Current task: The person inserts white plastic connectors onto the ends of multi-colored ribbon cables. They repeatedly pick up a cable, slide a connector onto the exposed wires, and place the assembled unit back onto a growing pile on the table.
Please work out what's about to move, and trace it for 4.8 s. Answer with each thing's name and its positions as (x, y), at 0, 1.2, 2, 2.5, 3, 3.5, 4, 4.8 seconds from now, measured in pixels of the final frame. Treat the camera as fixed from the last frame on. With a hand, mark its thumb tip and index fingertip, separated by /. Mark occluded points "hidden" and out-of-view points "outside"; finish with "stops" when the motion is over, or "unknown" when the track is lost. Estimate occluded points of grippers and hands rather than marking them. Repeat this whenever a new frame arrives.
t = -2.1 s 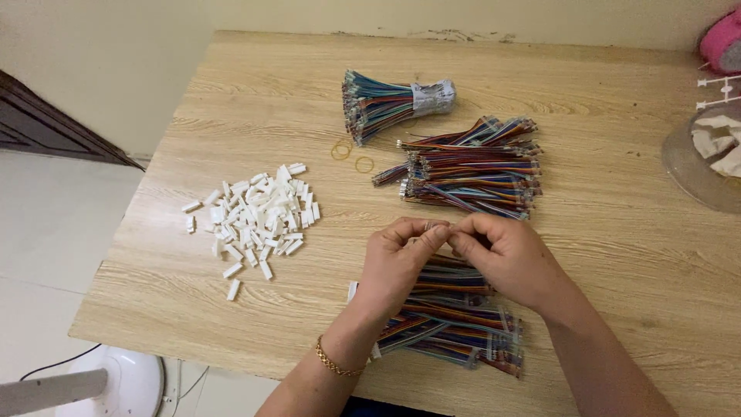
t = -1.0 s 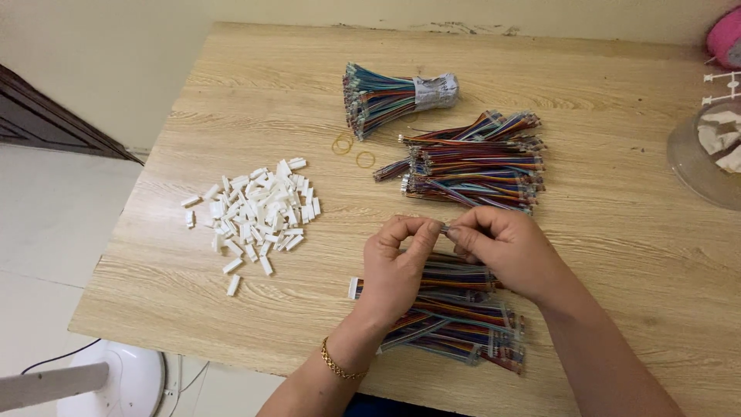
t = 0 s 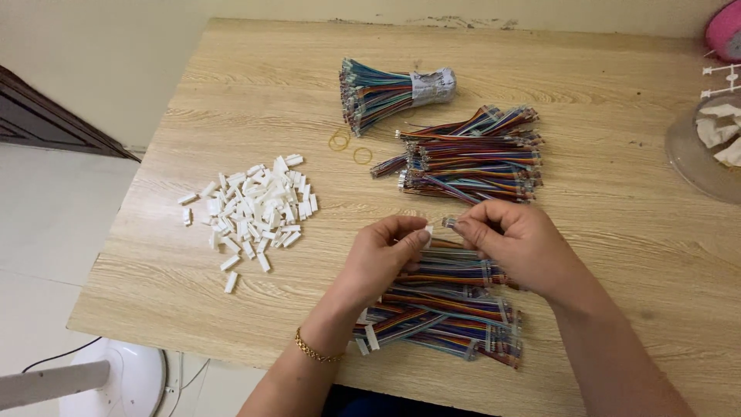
left hand: (425, 234)/(426, 227) (426, 227)/(434, 234) (429, 231)/(438, 238) (427, 233)/(440, 236) (431, 237)/(441, 237) (438, 242)/(446, 241) (437, 246)/(445, 247) (430, 236)/(439, 232)
right hand: (461, 225)/(458, 232) (455, 224)/(461, 229) (455, 237)/(466, 236) (455, 238)/(466, 245) (457, 235)/(467, 242) (456, 241)/(464, 243) (456, 241)/(462, 241) (449, 232)/(451, 230)

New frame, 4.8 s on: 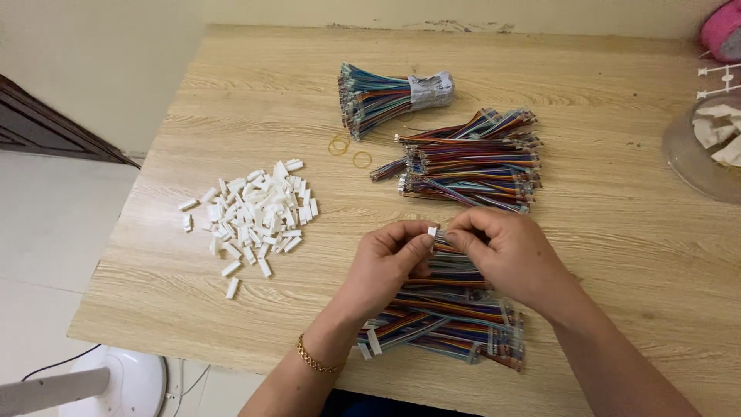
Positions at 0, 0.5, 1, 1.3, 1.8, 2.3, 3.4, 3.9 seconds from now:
right hand: (446, 235)/(449, 233) (449, 238)/(449, 237) (447, 233)/(453, 233) (453, 238)/(451, 241) (447, 238)/(453, 240) (449, 238)/(451, 248) (444, 238)/(447, 245) (436, 249)/(442, 253)

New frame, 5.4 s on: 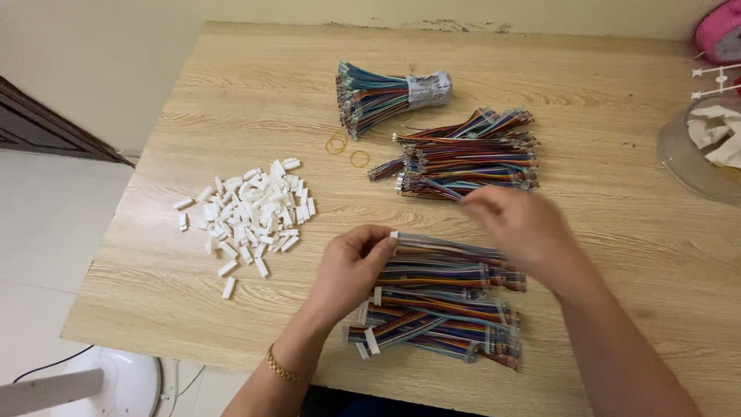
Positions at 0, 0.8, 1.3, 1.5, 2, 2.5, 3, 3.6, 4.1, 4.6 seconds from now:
multi-colored ribbon cable: (454, 249) (446, 255) (437, 261) stops
multi-colored ribbon cable: (459, 195) (479, 209) (497, 198) (469, 185) (398, 223) (399, 227) (405, 215) (453, 213) (445, 226) (440, 226)
left hand: (393, 240)/(399, 240) (420, 268)/(417, 248) (444, 217)/(442, 201) (446, 240)/(448, 213) (427, 222)/(435, 223) (437, 226)/(447, 228) (431, 218)/(439, 228) (376, 196)/(383, 210) (399, 206)/(401, 226) (421, 219)/(424, 232)
right hand: (460, 218)/(459, 218) (512, 240)/(516, 220) (560, 209)/(559, 193) (515, 208)/(507, 200) (451, 233)/(448, 214) (461, 227)/(452, 222) (468, 226)/(463, 220) (516, 228)/(511, 222) (488, 243)/(517, 202) (436, 233)/(439, 216)

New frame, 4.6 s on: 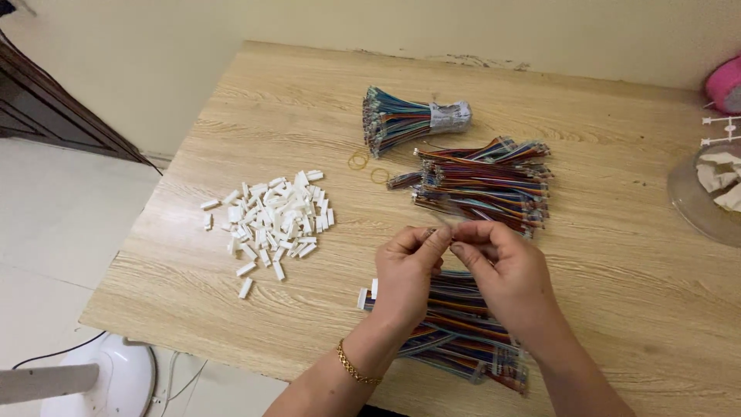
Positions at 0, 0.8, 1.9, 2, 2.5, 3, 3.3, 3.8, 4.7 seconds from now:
multi-colored ribbon cable: (465, 237) (497, 236) (458, 249) (455, 249) (462, 247) (470, 242) (478, 246) (483, 249) (488, 255)
left hand: (445, 231)/(446, 243) (453, 242)/(461, 242) (423, 234)/(422, 238) (422, 234)/(421, 238) (423, 237)/(424, 237) (418, 238)/(420, 241) (350, 219)/(330, 215) (358, 214)/(352, 216) (423, 245)/(435, 239)
right hand: (459, 245)/(461, 230) (462, 255)/(454, 247) (462, 243)/(455, 230) (450, 242)/(444, 231) (443, 248)/(437, 249) (438, 249)/(439, 250) (443, 248)/(442, 256) (447, 246)/(445, 257) (453, 253)/(449, 258)

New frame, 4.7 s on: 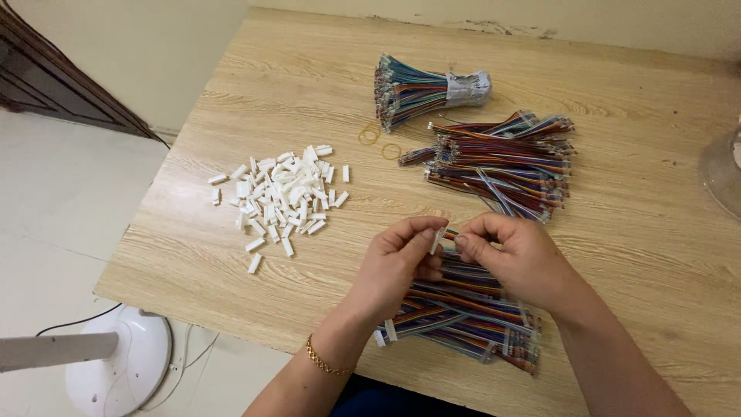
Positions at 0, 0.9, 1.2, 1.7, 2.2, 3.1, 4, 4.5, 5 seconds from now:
multi-colored ribbon cable: (501, 243) (509, 250) (512, 253) (516, 257) (517, 260) (523, 261) stops
left hand: (432, 231)/(446, 225) (443, 238)/(451, 233) (432, 236)/(444, 221) (433, 236)/(448, 223) (432, 234)/(446, 221) (438, 237)/(450, 223) (442, 244)/(452, 229) stops
right hand: (464, 240)/(460, 245) (458, 241)/(456, 242) (464, 244)/(460, 252) (464, 252)/(466, 263) (460, 252)/(462, 264) (463, 255)/(472, 262) (465, 258)/(475, 272) (466, 254)/(467, 268) (459, 255)/(471, 267)

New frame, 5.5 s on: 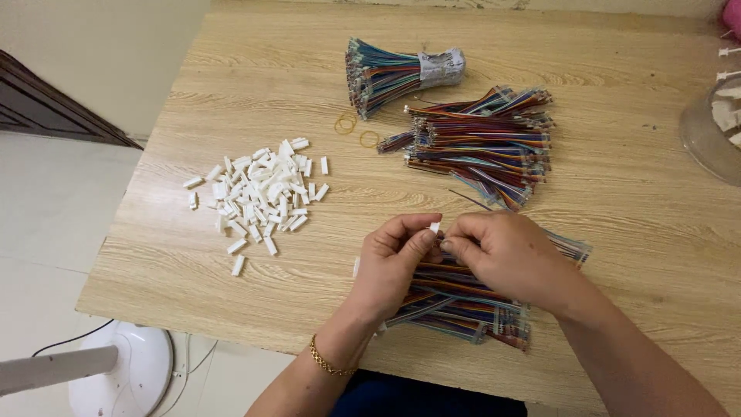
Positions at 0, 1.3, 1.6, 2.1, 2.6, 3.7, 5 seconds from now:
multi-colored ribbon cable: (512, 241) (464, 218) (463, 222) (460, 218) (448, 223) (453, 234) (448, 230)
white plastic connector: (434, 231) (389, 215) (389, 215) hidden hidden hidden hidden
left hand: (431, 234)/(438, 219) (385, 215)/(391, 202) (385, 215)/(391, 203) (390, 209)/(394, 190) (447, 222)/(444, 218) (441, 218)/(441, 216) (440, 217)/(446, 220)
right hand: (444, 246)/(449, 247) (479, 199)/(483, 175) (476, 219)/(476, 222) (473, 217)/(474, 224) (468, 229)/(468, 234) (447, 228)/(442, 222) (465, 226)/(459, 231)

